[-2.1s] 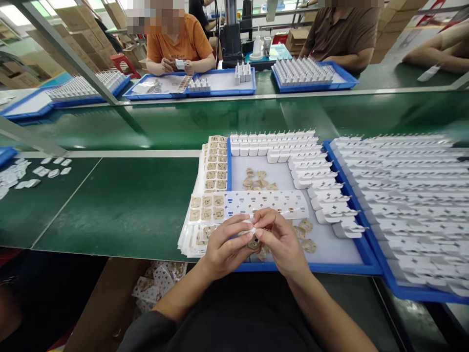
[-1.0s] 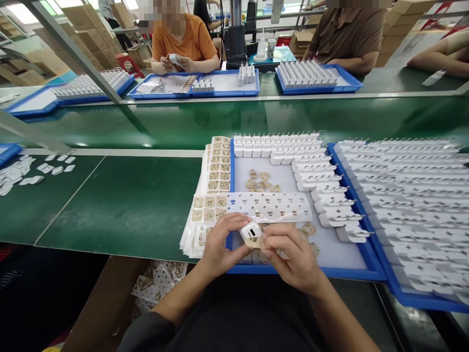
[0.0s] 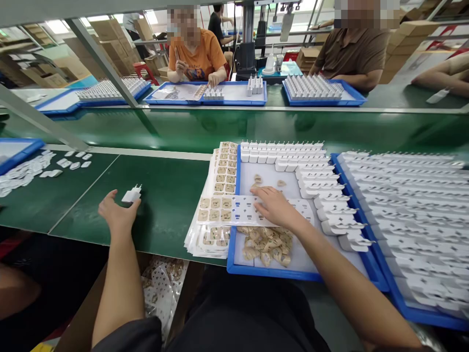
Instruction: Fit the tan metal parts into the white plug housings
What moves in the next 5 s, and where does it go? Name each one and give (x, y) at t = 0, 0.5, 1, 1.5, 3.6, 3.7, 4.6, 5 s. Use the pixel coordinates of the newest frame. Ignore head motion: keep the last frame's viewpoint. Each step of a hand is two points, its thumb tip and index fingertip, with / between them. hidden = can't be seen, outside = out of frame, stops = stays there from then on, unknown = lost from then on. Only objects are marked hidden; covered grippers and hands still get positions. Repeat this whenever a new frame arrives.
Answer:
white backing strip with tan parts: (254, 210) (261, 210) (262, 214) (262, 216) (261, 214) (260, 215) (257, 213) (257, 210)
tan square part: hidden hidden hidden hidden hidden hidden (286, 218) (294, 210)
left hand: (141, 196)/(123, 194) (228, 200)/(225, 200) (232, 208)/(230, 197) (235, 209)/(233, 199) (228, 208)/(231, 200) (235, 216)/(239, 209) (258, 233)/(261, 228) (291, 257)/(287, 225)
right hand: (256, 204)/(249, 194) (258, 198)/(250, 194) (235, 205)/(232, 207) (239, 207)/(238, 211) unknown

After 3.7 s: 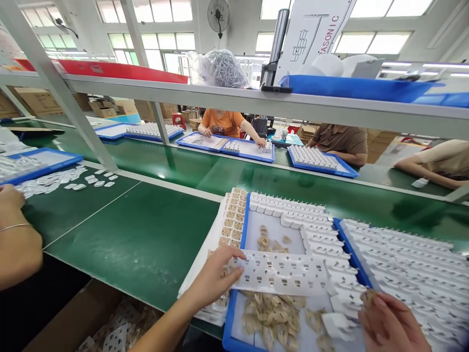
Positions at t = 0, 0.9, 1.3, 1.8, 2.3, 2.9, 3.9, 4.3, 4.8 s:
white plug housing: (338, 326) hidden hidden (276, 283) (273, 275) (265, 279) stops
tan square part: hidden (293, 282) (302, 274) (282, 298) (277, 305) (269, 290) (266, 289) (263, 288) (261, 289)
left hand: (243, 269)/(247, 261) (264, 295)/(267, 289) (300, 336)/(294, 291) (268, 303)/(265, 277) (266, 294)/(264, 262) (261, 303)/(260, 271) (265, 305)/(264, 274) (264, 302)/(264, 274) (262, 302)/(259, 276)

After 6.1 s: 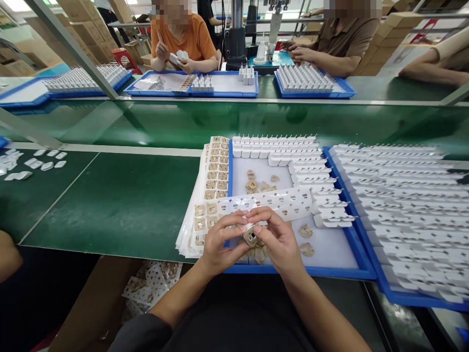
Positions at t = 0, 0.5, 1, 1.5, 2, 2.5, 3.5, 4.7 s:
white plug housing: (250, 234) (252, 236) (252, 237) (253, 237) (228, 211) (136, 188) (132, 192) (132, 192)
white backing strip with tan parts: (253, 205) (253, 205) (253, 205) (253, 205) (253, 205) (253, 209) (251, 210) (248, 215)
left hand: (253, 242)/(248, 230) (253, 243)/(249, 236) (253, 245)/(247, 236) (255, 249)/(247, 231) (229, 220)/(220, 202) (144, 190)/(125, 186) (223, 214)/(224, 205) (218, 203)/(217, 197)
right hand: (254, 224)/(250, 223) (255, 229)/(251, 228) (256, 229)/(251, 228) (260, 225)/(255, 225) (276, 242)/(274, 245) (272, 222)/(266, 221) (228, 218)/(222, 219) (328, 206)/(328, 205)

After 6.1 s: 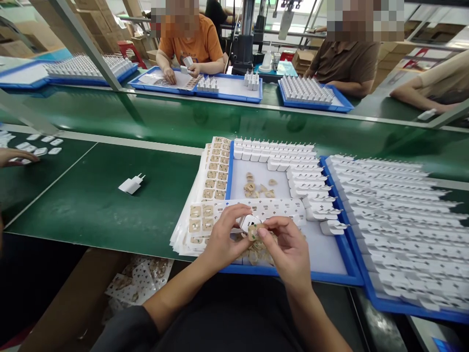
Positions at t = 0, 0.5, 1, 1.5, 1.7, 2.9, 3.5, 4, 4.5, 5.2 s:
tan square part: (254, 232) (256, 229) (254, 228) (253, 227) (264, 232) (254, 226) (254, 224) (249, 229) (248, 234) (251, 236)
left hand: (253, 234)/(253, 213) (253, 236)/(251, 217) (254, 237)/(251, 218) (252, 235)/(250, 217) (248, 229)/(244, 211) (252, 235)/(251, 216) (250, 232)/(249, 217) (249, 235)/(241, 221) (251, 235)/(245, 227) (251, 235)/(247, 232)
right hand: (262, 229)/(265, 224) (264, 227)/(269, 219) (263, 229)/(268, 219) (263, 230)/(268, 221) (270, 232)/(278, 224) (258, 225)/(268, 209) (256, 222)/(266, 207) (250, 228)/(247, 214) (250, 226)/(249, 219) (256, 225)/(250, 222)

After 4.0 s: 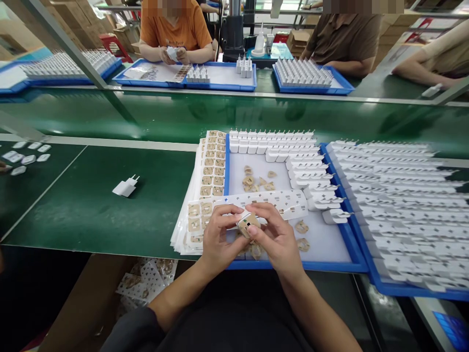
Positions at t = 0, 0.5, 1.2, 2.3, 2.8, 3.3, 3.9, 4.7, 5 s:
white plug housing: (248, 224) (249, 226) (249, 229) (248, 228) (161, 184) (129, 189) stops
white backing strip with tan parts: (248, 206) (248, 206) (248, 206) (248, 206) (248, 206) (246, 211) stops
tan square part: hidden hidden hidden hidden hidden hidden hidden (210, 211) (216, 220)
left hand: (250, 231)/(240, 219) (252, 231)/(244, 224) (252, 232)/(247, 229) (251, 237)/(245, 220) (166, 194)/(159, 185) (149, 190)/(141, 185) (199, 202)/(198, 197) (205, 203)/(202, 193) (204, 200)/(200, 192)
right hand: (249, 225)/(246, 211) (249, 223)/(248, 216) (256, 222)/(249, 219) (259, 226)/(255, 229) (285, 230)/(282, 223) (271, 205)/(266, 201) (233, 198)/(227, 196) (209, 204)/(207, 208) (227, 214)/(222, 216)

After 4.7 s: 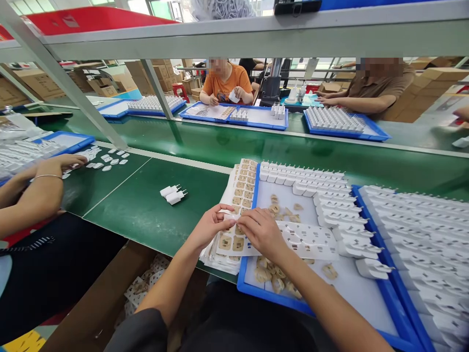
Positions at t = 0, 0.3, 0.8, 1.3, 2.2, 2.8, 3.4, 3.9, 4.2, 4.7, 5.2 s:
white plug housing: (372, 269) (372, 269) (367, 269) (335, 277) (276, 240) (273, 248) stops
tan square part: (240, 229) (248, 237) (368, 248) (367, 231) (289, 252) (279, 250) (278, 251) (280, 249) (279, 248) (275, 251) (274, 247)
left hand: (238, 220)/(234, 211) (235, 218)/(231, 210) (231, 217)/(229, 212) (285, 276)/(285, 250) (277, 253)/(270, 229) (274, 257)/(278, 235) (273, 256)/(281, 237) (275, 257)/(281, 237) (275, 256)/(281, 237) (274, 260)/(273, 240) (270, 255)/(271, 238)
right hand: (241, 222)/(238, 225) (258, 233)/(253, 235) (379, 252)/(384, 252) (385, 236)/(375, 240) (295, 246)/(294, 247) (287, 250)/(289, 246) (287, 251)/(289, 248) (281, 248)/(286, 246) (280, 246)/(285, 242) (283, 246)/(277, 236) (268, 256)/(272, 232)

